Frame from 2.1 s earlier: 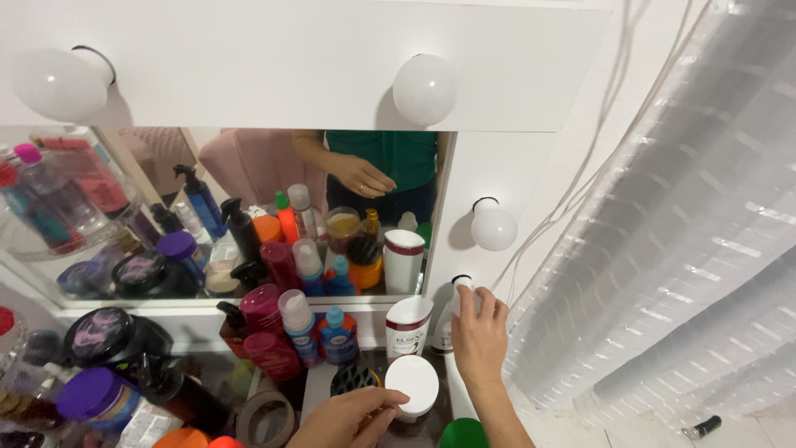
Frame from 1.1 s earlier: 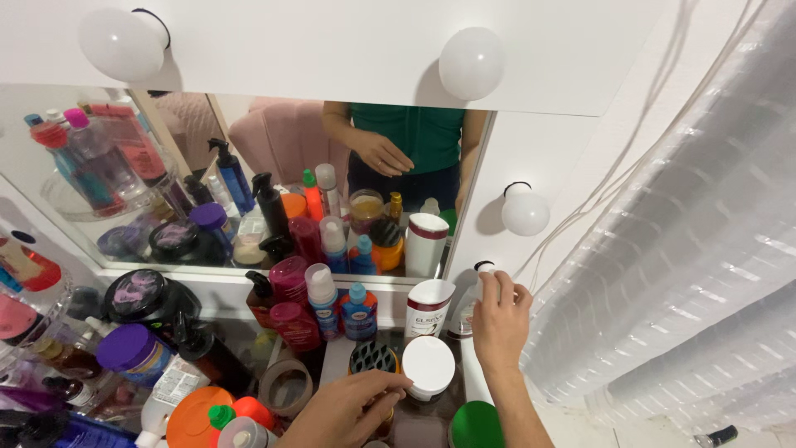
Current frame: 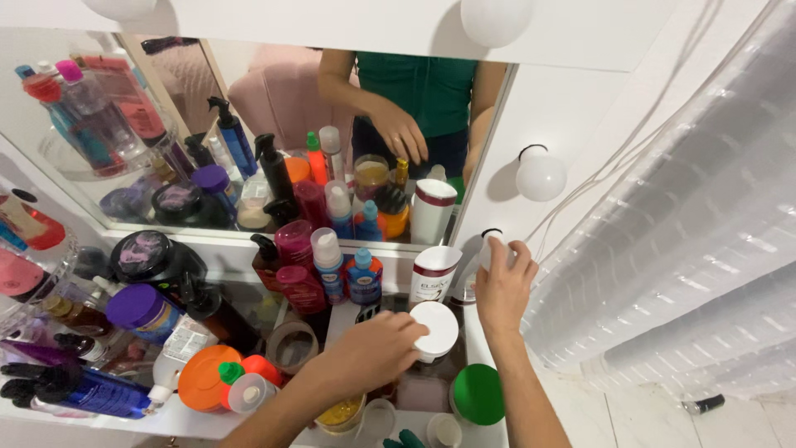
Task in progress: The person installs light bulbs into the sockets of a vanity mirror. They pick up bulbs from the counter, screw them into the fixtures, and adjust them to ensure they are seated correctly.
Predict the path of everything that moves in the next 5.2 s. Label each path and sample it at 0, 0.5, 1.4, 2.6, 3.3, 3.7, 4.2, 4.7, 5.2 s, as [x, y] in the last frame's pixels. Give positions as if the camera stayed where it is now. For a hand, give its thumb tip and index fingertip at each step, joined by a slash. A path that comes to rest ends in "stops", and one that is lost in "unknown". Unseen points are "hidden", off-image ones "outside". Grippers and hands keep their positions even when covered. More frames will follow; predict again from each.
white LED light bulb: [495, 253] [499, 245] [499, 246] [613, 388] [464, 382] [439, 367] [430, 363] [420, 378] [420, 378]
white jar with green lid: [479, 396] [479, 396] [479, 396] [495, 396] [449, 305] [443, 305] [430, 309] stops
jar with white lid: [434, 329] [432, 329] [440, 310] [444, 334] [444, 334] [444, 334] [444, 334] hidden hidden
left hand: [414, 359]/[423, 333] [427, 351]/[463, 327] [435, 334]/[449, 295] [464, 396]/[524, 403] [436, 324]/[462, 278] [428, 320]/[469, 275] [404, 347]/[416, 318] [403, 344]/[418, 319] [402, 339]/[417, 318]
right hand: [484, 272]/[493, 239] [490, 271]/[484, 239] [479, 261]/[485, 240] [584, 386]/[611, 370] [452, 393]/[457, 365] [433, 380]/[437, 353] [420, 383]/[434, 350] [497, 298]/[516, 284] [500, 180]/[547, 163]

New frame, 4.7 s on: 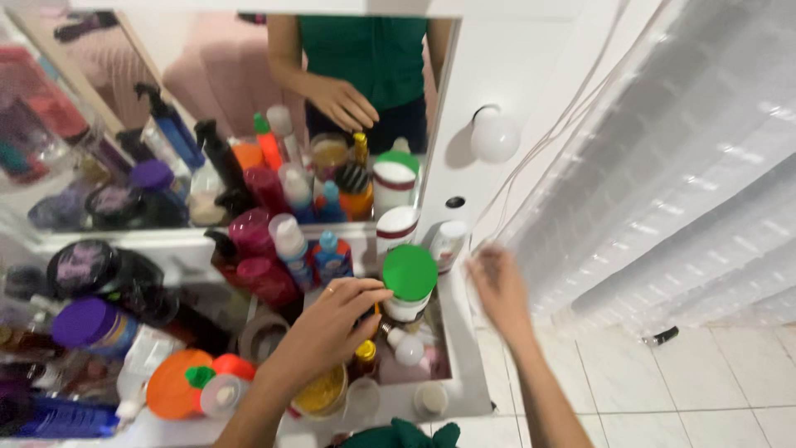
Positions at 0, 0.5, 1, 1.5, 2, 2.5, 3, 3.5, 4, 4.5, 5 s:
white LED light bulb: [495, 136] [480, 140] stops
right hand: [466, 265]/[484, 250] [457, 144]/[501, 124] [449, 156]/[497, 115] [451, 157]/[497, 121] [477, 167]/[467, 125] [464, 137]/[500, 124] [479, 167]/[460, 126] [456, 157]/[467, 118] [461, 160]/[462, 127] [475, 165]/[461, 135] [456, 158]/[474, 123]

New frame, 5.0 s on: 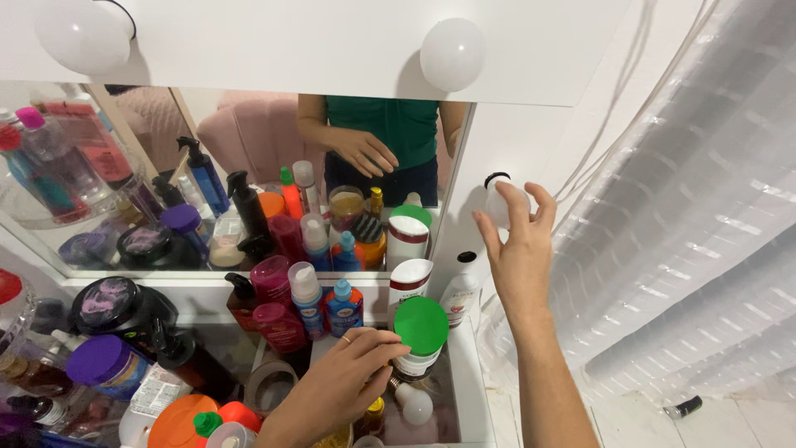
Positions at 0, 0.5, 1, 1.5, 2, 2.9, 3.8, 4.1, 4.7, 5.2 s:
white LED light bulb: [505, 202] [509, 199] [496, 305] [440, 413] [416, 410] [404, 412] [402, 419] stops
white LED light bulb: [451, 55] [451, 55] [451, 55] [451, 55] [451, 55] [451, 55] [451, 55] [433, 29] [417, 26] [411, 32]
left hand: [388, 375]/[402, 354] [387, 372]/[400, 350] [391, 367]/[404, 342] [390, 381]/[404, 356] [378, 382]/[390, 356] [373, 383]/[383, 359] [394, 177]/[409, 107] [413, 78]/outside [418, 71]/outside [421, 67]/outside
right hand: [482, 215]/[501, 185] [504, 230]/[490, 194] [486, 327]/[506, 290] [436, 430]/[440, 399] [412, 427]/[420, 397] [397, 435]/[405, 390] [447, 154]/[487, 114] [407, 61]/outside [437, 75]/outside [410, 88]/[424, 13]

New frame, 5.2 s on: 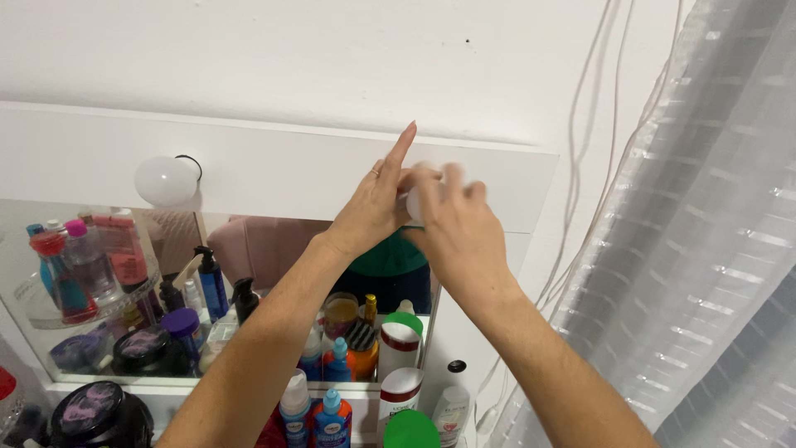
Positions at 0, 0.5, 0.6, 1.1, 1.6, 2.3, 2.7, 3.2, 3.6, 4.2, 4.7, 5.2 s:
white LED light bulb: [422, 202] [419, 200] [421, 200] [422, 203] [422, 207] [445, 396] outside outside outside outside outside hidden
left hand: [425, 215]/[413, 131] [426, 216]/[408, 129] [427, 216]/[408, 130] [426, 216]/[413, 132] [430, 221]/[423, 137] [428, 365]/[473, 323] outside/[394, 438] outside outside outside outside [168, 222]/[123, 151]
right hand: [417, 232]/[430, 189] [407, 226]/[434, 189] [419, 223]/[425, 190] [425, 229]/[424, 188] [440, 230]/[431, 188] [431, 411]/[458, 366] outside outside outside outside [427, 423]/[434, 411] [152, 219]/[172, 157]

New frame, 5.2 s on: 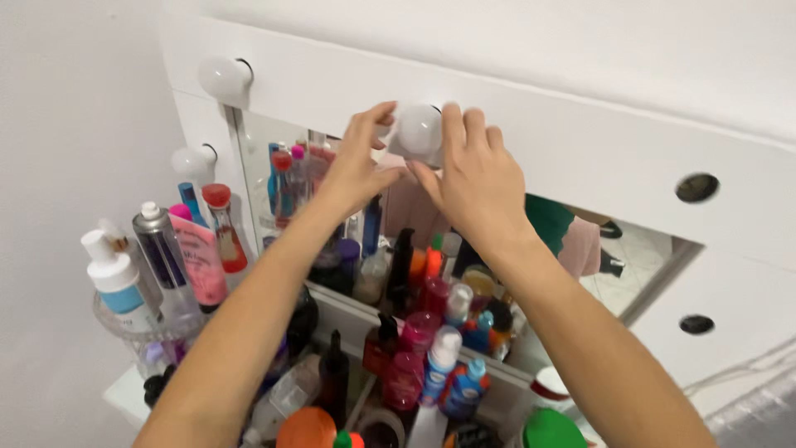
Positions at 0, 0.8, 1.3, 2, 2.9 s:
white LED light bulb: [420, 129] [389, 120] [393, 116] [405, 124] [477, 256]
left hand: [410, 171]/[397, 103] [418, 133]/[419, 109] [420, 134]/[420, 112] [422, 136]/[422, 117] [454, 268]/[477, 210]
right hand: [416, 166]/[452, 113] [414, 149]/[390, 115] [416, 150]/[396, 108] [407, 158]/[410, 107] [468, 284]/[496, 234]

